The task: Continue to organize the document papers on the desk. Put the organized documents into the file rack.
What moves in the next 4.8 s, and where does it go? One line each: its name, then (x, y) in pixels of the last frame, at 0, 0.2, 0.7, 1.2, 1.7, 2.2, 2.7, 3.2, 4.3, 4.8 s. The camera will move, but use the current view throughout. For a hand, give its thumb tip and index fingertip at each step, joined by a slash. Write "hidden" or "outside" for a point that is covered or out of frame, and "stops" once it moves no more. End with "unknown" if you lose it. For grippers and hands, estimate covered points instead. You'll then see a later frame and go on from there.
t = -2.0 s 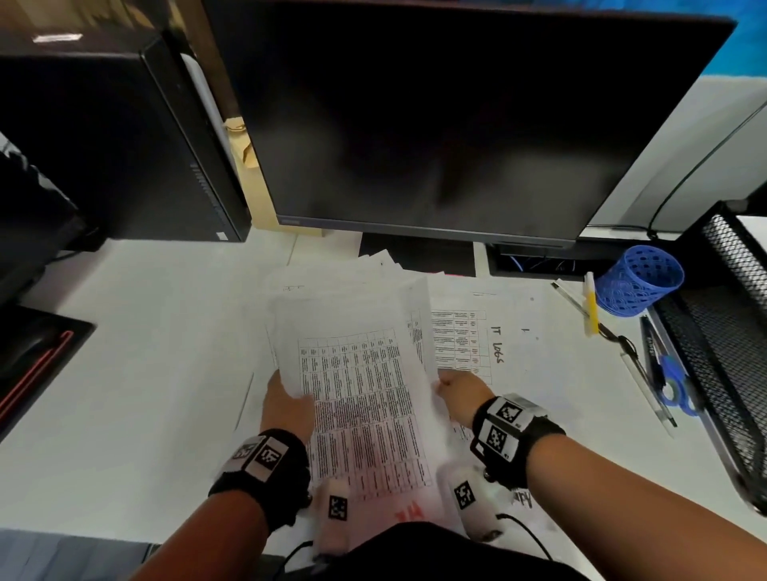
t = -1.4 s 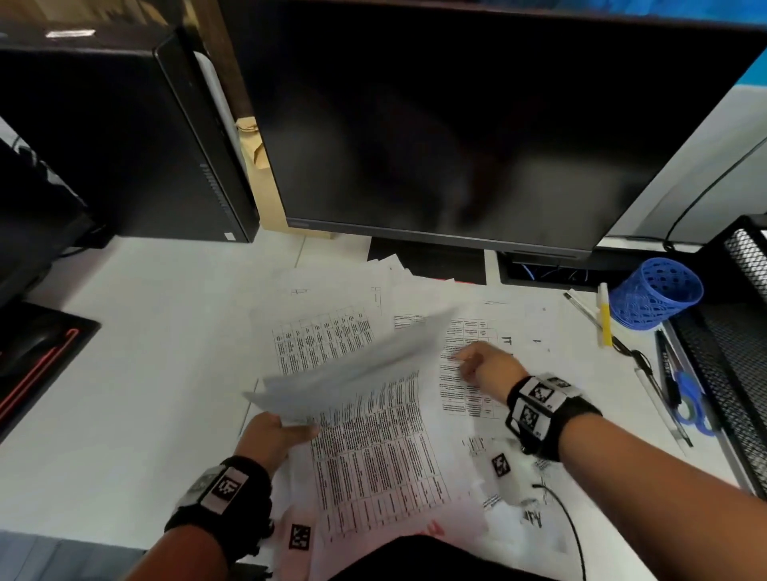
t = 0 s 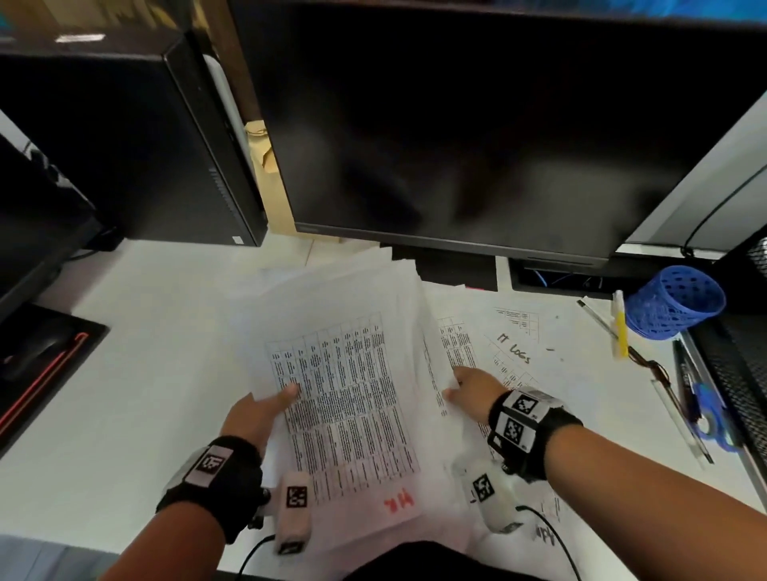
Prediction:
paper stack marked HR in red: (345, 401) (350, 416) (348, 403) (400, 383) (444, 240) (452, 299) (447, 297) (460, 305) hidden hidden
left hand: (301, 381)/(283, 382) (313, 394)/(297, 394) (288, 388)/(286, 398) (338, 357)/(320, 325) (348, 289)/(319, 239) (385, 298)/(348, 251) (370, 277)/(364, 247) (397, 314)/(367, 281) unknown
right hand: (444, 386)/(451, 371) (425, 379)/(441, 375) (462, 402)/(457, 382) (501, 363)/(485, 367) (528, 309)/(523, 286) (555, 242)/(607, 189) (526, 287)/(539, 260) (525, 329)/(529, 314) unknown

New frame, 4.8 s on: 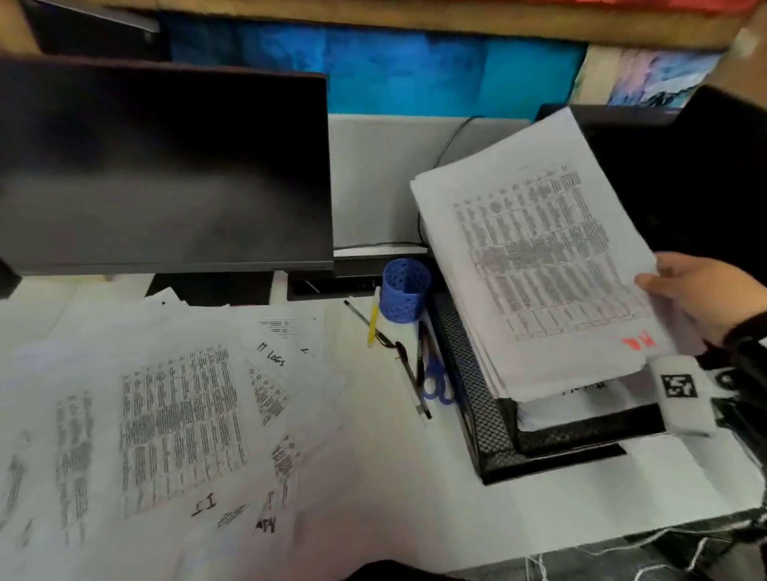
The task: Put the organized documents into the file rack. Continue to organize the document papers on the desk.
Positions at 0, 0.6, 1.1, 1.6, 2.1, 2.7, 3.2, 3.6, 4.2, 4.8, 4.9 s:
paper stack marked I.T: (180, 425) (180, 425) (180, 425) (180, 425) (190, 416) (179, 420) (172, 421) (139, 419) (135, 460) (151, 409) (154, 397)

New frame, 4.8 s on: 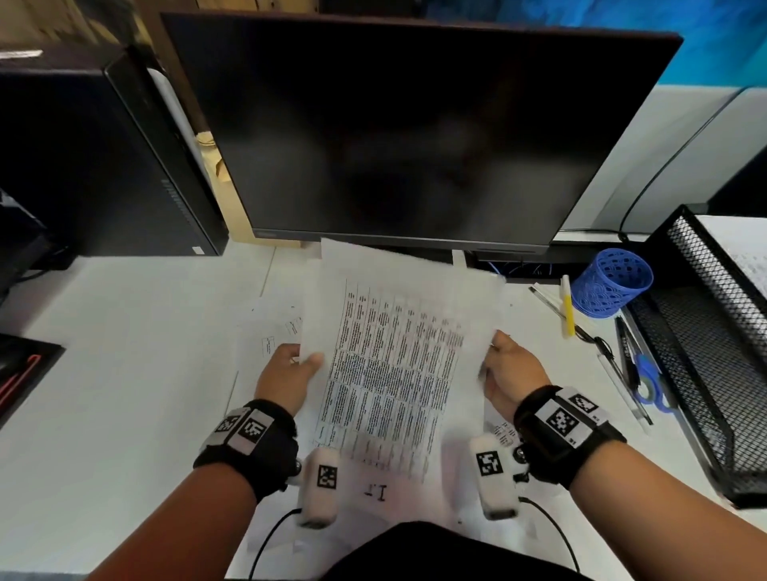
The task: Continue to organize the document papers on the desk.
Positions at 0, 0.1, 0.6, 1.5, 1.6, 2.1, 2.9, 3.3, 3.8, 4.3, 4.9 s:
paper stack marked I.T: (389, 377) (392, 366) (449, 392) (426, 367) (406, 376) (371, 394) (394, 353) (371, 271) (400, 274) (394, 280) (395, 292)
left hand: (318, 351)/(308, 349) (319, 351)/(306, 347) (300, 375)/(267, 358) (278, 349)/(286, 364) (287, 357)/(292, 372) (317, 391)/(286, 376) (339, 371)/(363, 329) (282, 293)/(282, 252) (328, 296)/(308, 261) (344, 299)/(335, 280) (330, 293)/(325, 267)
right hand: (474, 349)/(458, 336) (486, 331)/(465, 336) (507, 396)/(515, 393) (487, 357)/(485, 356) (468, 357)/(467, 350) (435, 374)/(432, 359) (449, 343)/(443, 331) (447, 301)/(436, 285) (476, 242)/(526, 175) (492, 191)/(475, 173) (496, 218)/(533, 152)

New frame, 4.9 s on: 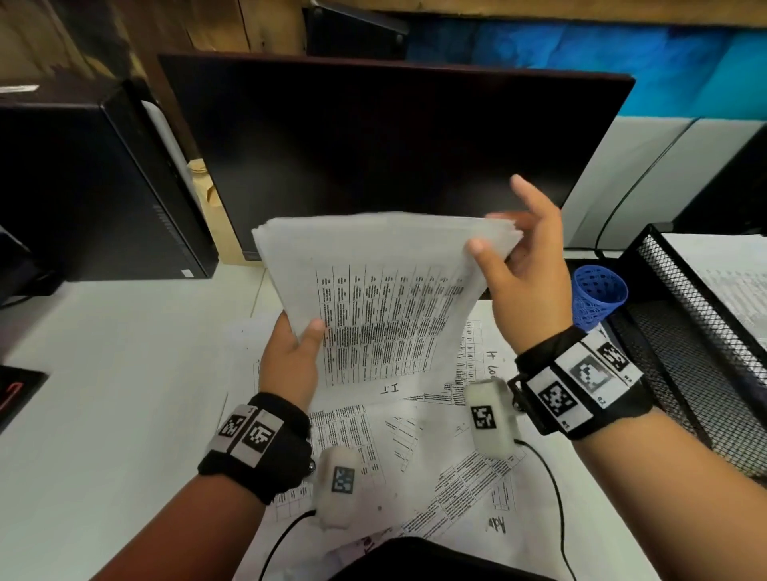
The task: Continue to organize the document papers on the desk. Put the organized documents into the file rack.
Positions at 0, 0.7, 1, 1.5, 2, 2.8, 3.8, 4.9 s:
paper stack marked I.T: (383, 311) (399, 310) (403, 308) (529, 314) hidden hidden (697, 271) (697, 271)
paper stack headed IT LOGS: (281, 396) (281, 396) (281, 396) (281, 396) (281, 396) (281, 396) (281, 396) (305, 424)
left hand: (320, 313)/(315, 289) (345, 339)/(333, 313) (347, 326)/(336, 303) (497, 392)/(472, 376) unknown
right hand: (475, 241)/(506, 182) (462, 346)/(456, 316) (489, 350)/(487, 331) (632, 357)/(613, 345) unknown

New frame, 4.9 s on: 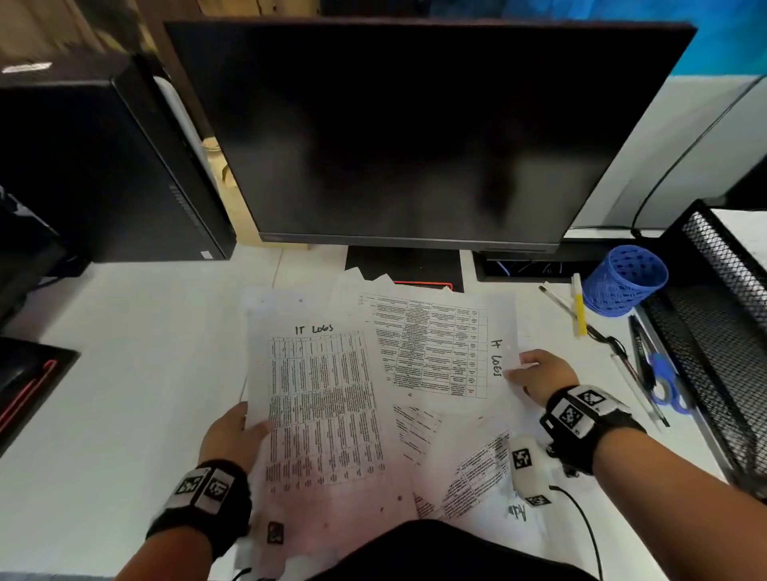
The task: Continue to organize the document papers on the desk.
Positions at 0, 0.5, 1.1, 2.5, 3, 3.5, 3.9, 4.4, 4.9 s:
paper stack headed IT LOGS: (324, 405) (294, 403) (230, 329) (365, 318) (406, 368) (414, 402) (431, 402) (365, 370) (331, 379)
left hand: (271, 421)/(263, 412) (233, 406)/(235, 396) (164, 329)/(160, 340) (285, 286)/(292, 278) (342, 336)/(336, 318) (352, 375)/(350, 369) (385, 393)/(370, 388) (320, 373)/(311, 374) (286, 395)/(272, 394)
right hand: (505, 372)/(514, 368) (565, 363)/(566, 364) (613, 359)/(610, 359) (577, 310)/(577, 309) (527, 310)/(510, 312) (519, 392)/(522, 398) (514, 376)/(502, 380) (450, 378)/(452, 372) (433, 386)/(437, 386)

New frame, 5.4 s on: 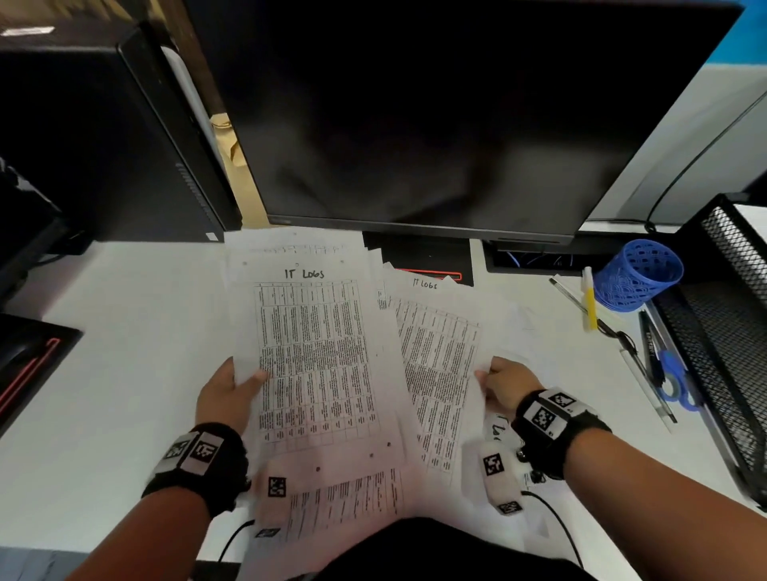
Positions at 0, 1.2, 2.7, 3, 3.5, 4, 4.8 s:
paper stack headed IT LOGS: (318, 359) (426, 251) (432, 279) (445, 256) (450, 283) (434, 273) (487, 253)
left hand: (264, 370)/(262, 364) (335, 278)/(329, 261) (359, 281)/(356, 253) (356, 271)/(354, 252) (382, 286)/(347, 251) (353, 269)/(338, 230) (428, 271)/(423, 252)
right hand: (477, 376)/(469, 380) (533, 276)/(538, 236) (578, 218)/(572, 196) (550, 253)/(561, 223) (551, 233)/(612, 181) (524, 283)/(524, 274) (587, 362)/(577, 356)

